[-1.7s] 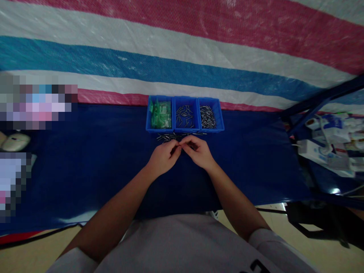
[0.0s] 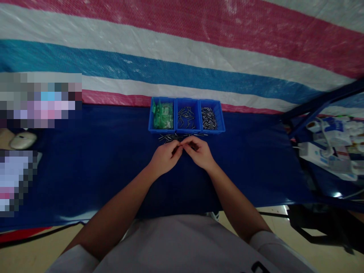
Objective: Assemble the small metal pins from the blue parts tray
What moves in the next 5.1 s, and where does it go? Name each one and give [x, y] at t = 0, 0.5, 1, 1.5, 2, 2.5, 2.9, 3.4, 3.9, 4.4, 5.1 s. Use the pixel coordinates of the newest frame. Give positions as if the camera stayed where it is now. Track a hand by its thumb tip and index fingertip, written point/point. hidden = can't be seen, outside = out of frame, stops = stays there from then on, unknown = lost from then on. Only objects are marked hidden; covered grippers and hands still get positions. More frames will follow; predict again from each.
left hand: [181, 148]/[182, 150] [182, 148]/[182, 150] [182, 147]/[182, 150] [181, 147]/[182, 144] [179, 145]/[181, 142] [180, 145]/[180, 144] [180, 147]/[179, 146] [178, 143]/[179, 149] [178, 144]/[177, 144] [177, 143]/[177, 140] [178, 144]/[179, 143]

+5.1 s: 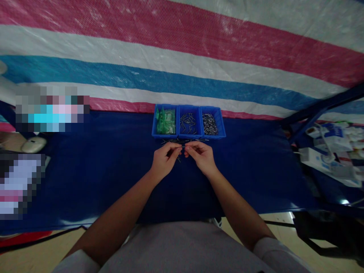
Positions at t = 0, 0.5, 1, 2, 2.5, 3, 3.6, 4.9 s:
left hand: [180, 149]/[181, 148] [182, 150]/[181, 148] [179, 147]/[180, 155] [180, 148]/[181, 150] [181, 149]/[181, 149] [180, 148]/[180, 153] [179, 148]/[181, 151] [180, 148]/[181, 150]

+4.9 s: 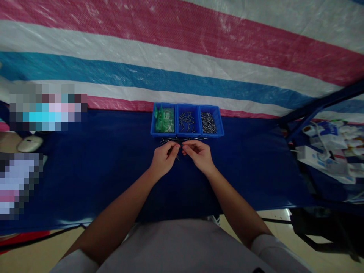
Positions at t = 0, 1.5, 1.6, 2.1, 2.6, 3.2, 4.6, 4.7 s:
left hand: [179, 146]/[180, 148] [179, 147]/[181, 150] [179, 147]/[181, 150] [179, 147]/[180, 150] [179, 147]/[180, 150] [178, 146]/[180, 148] [177, 145]/[174, 153] [177, 146]/[174, 156]

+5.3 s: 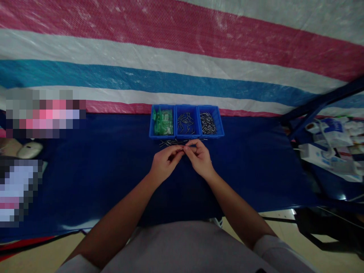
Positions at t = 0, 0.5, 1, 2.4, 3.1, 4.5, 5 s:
small silver metal pin: [184, 147] [181, 149] [197, 134] hidden hidden hidden hidden
small silver metal pin: hidden hidden hidden hidden [179, 159] [180, 150] [181, 149]
left hand: [182, 153]/[183, 148] [177, 150]/[178, 151] [174, 147]/[175, 155] [174, 147]/[171, 158] [175, 147]/[172, 158] [177, 149]/[175, 158] [180, 151]/[178, 150]
right hand: [184, 148]/[185, 146] [182, 150]/[182, 150] [202, 133]/[197, 140] [201, 159]/[201, 152] [181, 163]/[175, 155] [185, 152]/[180, 151] [183, 152]/[182, 151]

